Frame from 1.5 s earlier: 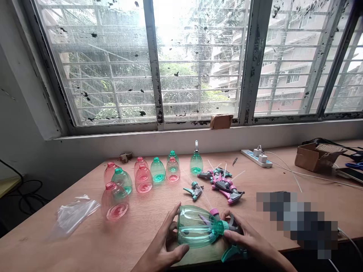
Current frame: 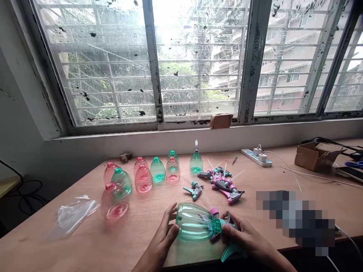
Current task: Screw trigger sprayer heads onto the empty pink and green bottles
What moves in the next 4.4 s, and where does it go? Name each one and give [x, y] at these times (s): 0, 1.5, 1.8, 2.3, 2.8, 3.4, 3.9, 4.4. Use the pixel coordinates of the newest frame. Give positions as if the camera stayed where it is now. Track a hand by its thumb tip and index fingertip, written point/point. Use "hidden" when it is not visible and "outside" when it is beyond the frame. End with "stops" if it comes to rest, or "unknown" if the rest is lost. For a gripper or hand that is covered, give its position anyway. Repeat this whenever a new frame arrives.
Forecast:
green translucent bottle: [196, 222] [199, 232] [201, 236] [196, 226] [206, 234] [213, 152] [208, 155] [202, 160]
teal and grey trigger sprayer: [229, 232] [231, 232] [234, 231] [233, 213] [223, 197] [217, 139] [210, 142] [203, 146]
left hand: [174, 221]/[177, 203] [185, 253]/[183, 210] outside/[191, 223] [189, 253]/[182, 216] outside/[194, 216] [198, 260]/[196, 223] [200, 262]/[199, 224] [199, 262]/[201, 228]
right hand: [223, 224]/[222, 226] [226, 214]/[221, 227] [226, 210]/[220, 225] [250, 196]/[225, 207] [216, 242]/[225, 199] [210, 150]/[215, 143] unknown

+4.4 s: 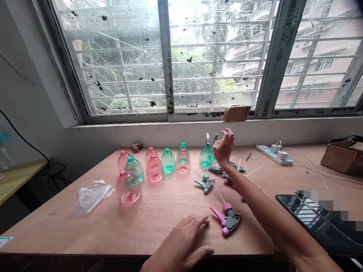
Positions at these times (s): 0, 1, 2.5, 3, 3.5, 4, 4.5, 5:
pink translucent bottle: [183, 162] [202, 215] [193, 203] [206, 214] [205, 214] [209, 218] [208, 217] [209, 215]
pink and grey trigger sprayer: [230, 220] [230, 220] [272, 202] [249, 203] [247, 207] [251, 212] stops
left hand: [213, 254]/[215, 221] [204, 237]/[192, 200] [177, 199]/[185, 196] [188, 216]/[190, 197] [193, 222]/[189, 197] [199, 241]/[188, 196] [195, 230]/[190, 195] [194, 228]/[191, 197]
right hand: [219, 140]/[219, 131] [232, 201]/[224, 188] [269, 195]/[256, 200] [239, 207]/[234, 209] [237, 216]/[228, 205] [235, 217]/[229, 209] stops

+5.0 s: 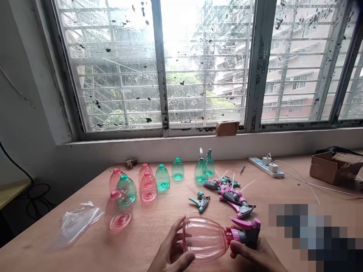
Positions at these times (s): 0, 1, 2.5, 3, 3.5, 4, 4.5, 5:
pink translucent bottle: [205, 238] [206, 240] [206, 240] [204, 242] [205, 242] [207, 246] [206, 244] [205, 242]
left hand: [189, 254]/[186, 217] [187, 252]/[186, 217] [195, 259]/[187, 218] [194, 264]/[185, 217] [192, 260]/[183, 215] outside/[190, 220] outside/[189, 219] outside/[187, 218]
right hand: [232, 240]/[227, 233] [231, 243]/[234, 251] [231, 243]/[230, 251] [230, 244]/[233, 256] [231, 242]/[234, 258] [232, 242]/[228, 246] [232, 243]/[235, 258] [231, 244]/[234, 258]

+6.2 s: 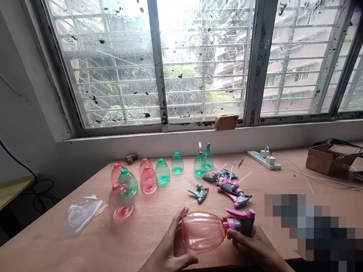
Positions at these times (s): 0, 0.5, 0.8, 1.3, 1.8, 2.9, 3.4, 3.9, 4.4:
left hand: [198, 263]/[186, 208] [198, 264]/[186, 209] [189, 238]/[186, 212] [187, 237]/[186, 209] [192, 246]/[184, 207] [192, 250]/[185, 208] [187, 237]/[187, 213] [187, 241]/[184, 209] [194, 258]/[184, 208]
right hand: [228, 229]/[223, 231] [227, 228]/[223, 228] [227, 229]/[222, 227] [227, 229]/[221, 224] [227, 228]/[223, 227] [226, 227]/[226, 226] [227, 227]/[226, 225] [226, 228]/[226, 229] [226, 227]/[222, 225]

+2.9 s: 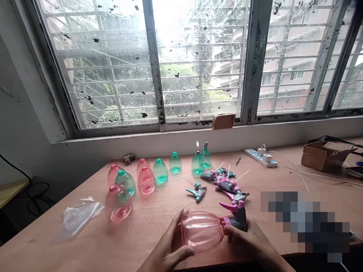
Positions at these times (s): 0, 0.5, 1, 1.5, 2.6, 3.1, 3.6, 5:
pink translucent bottle: [202, 232] [203, 237] [202, 233] [202, 231] [204, 234] [217, 213] [240, 162] [231, 160]
pink and grey trigger sprayer: [237, 216] [237, 216] [238, 217] [238, 218] [238, 215] [251, 202] [265, 156] [235, 146]
left hand: [190, 250]/[183, 208] [185, 237]/[185, 213] [185, 241]/[182, 209] [192, 258]/[182, 208] [200, 264]/[190, 219] [198, 255]/[197, 223] [202, 266]/[205, 239] [154, 214]/[150, 199]
right hand: [223, 225]/[223, 225] [225, 226]/[224, 223] [224, 227]/[224, 227] [224, 226]/[220, 224] [227, 222]/[237, 233] [239, 208]/[242, 219] [252, 159]/[261, 158] [231, 176]/[233, 168]

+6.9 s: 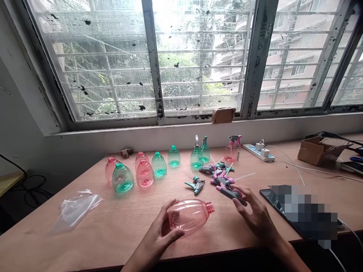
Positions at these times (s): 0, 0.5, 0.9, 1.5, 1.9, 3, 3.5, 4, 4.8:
pink translucent bottle: [189, 216] [190, 215] [185, 210] [191, 216] [189, 217] [194, 222] [195, 223] [196, 224] [203, 220]
pink and grey trigger sprayer: [233, 196] [260, 201] [263, 199] [263, 197] [259, 201] [234, 220] [237, 218] [237, 222] [240, 210]
left hand: [182, 228]/[177, 201] [182, 228]/[176, 200] [180, 222]/[174, 199] [183, 230]/[177, 201] [182, 229]/[175, 202] [184, 237]/[176, 199] [186, 240]/[180, 202] [179, 228]/[178, 201] [193, 242]/[189, 201]
right hand: [237, 201]/[233, 189] [258, 193]/[245, 184] [254, 193]/[256, 181] [255, 192]/[246, 188] [248, 193]/[243, 189] [226, 223]/[216, 213] [226, 230]/[217, 210] [225, 236]/[215, 214] [226, 221]/[223, 213]

